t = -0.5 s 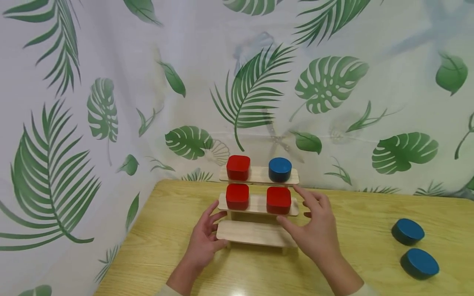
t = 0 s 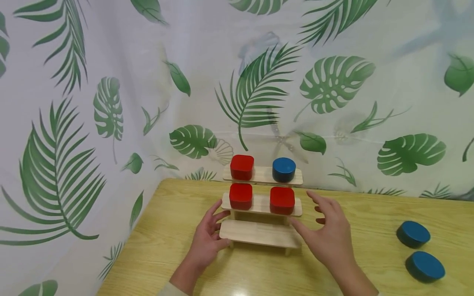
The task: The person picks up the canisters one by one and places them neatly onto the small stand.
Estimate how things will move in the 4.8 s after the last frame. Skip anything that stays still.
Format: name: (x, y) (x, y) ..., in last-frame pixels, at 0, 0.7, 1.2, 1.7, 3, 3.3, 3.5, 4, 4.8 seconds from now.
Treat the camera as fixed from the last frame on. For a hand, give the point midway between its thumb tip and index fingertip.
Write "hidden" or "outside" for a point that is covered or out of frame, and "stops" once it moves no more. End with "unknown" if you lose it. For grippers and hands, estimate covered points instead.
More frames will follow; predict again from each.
round blue canister: (425, 267) (425, 267) (425, 267) (425, 267) (425, 267) (425, 267) (425, 267) (425, 263) (415, 256)
right hand: (300, 200) (319, 207) (338, 213) (367, 220) (406, 245) unknown

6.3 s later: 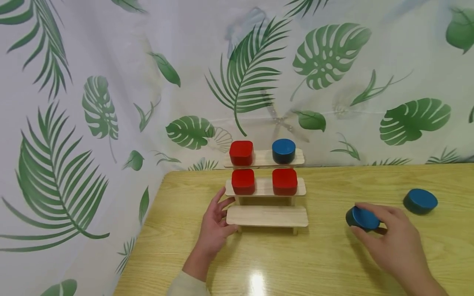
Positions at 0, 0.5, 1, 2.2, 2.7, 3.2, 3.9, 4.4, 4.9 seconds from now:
round blue canister: (363, 219) (343, 218) (333, 217) (297, 219) (277, 219) (265, 218) (255, 216) (252, 213) (249, 212)
right hand: (351, 211) (334, 210) (325, 210) (292, 212) (274, 213) (263, 211) (254, 210) (251, 209) (248, 208)

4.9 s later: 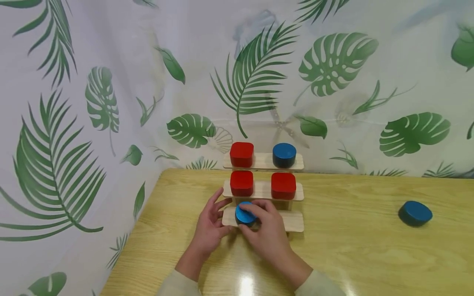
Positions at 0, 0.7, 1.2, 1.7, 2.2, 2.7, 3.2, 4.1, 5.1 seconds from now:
right hand: (246, 210) (244, 209) (251, 211) (264, 213) (277, 214) (288, 213) (300, 211) (340, 205) (394, 205)

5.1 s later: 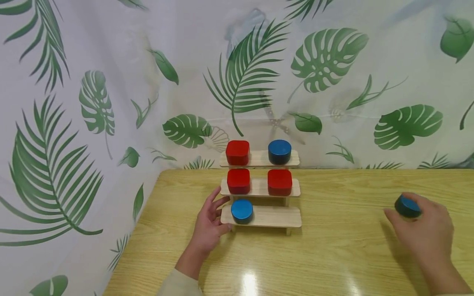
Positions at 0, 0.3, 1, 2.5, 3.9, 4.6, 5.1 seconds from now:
round blue canister: (410, 206) (410, 206) (411, 204) (401, 205) (376, 202) (368, 202) (361, 202)
right hand: (389, 198) (399, 198) (400, 195) (391, 195) (367, 195) (360, 197) (354, 197)

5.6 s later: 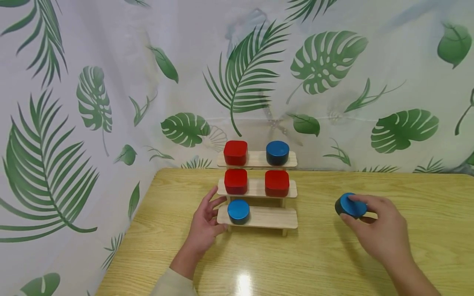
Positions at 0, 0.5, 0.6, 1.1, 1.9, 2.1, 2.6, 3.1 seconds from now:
round blue canister: (350, 206) (337, 207) (334, 208) (316, 211) (295, 215) (290, 215) (284, 214) (280, 214)
right hand: (344, 201) (331, 203) (328, 203) (312, 208) (293, 211) (289, 211) (282, 210) (279, 209)

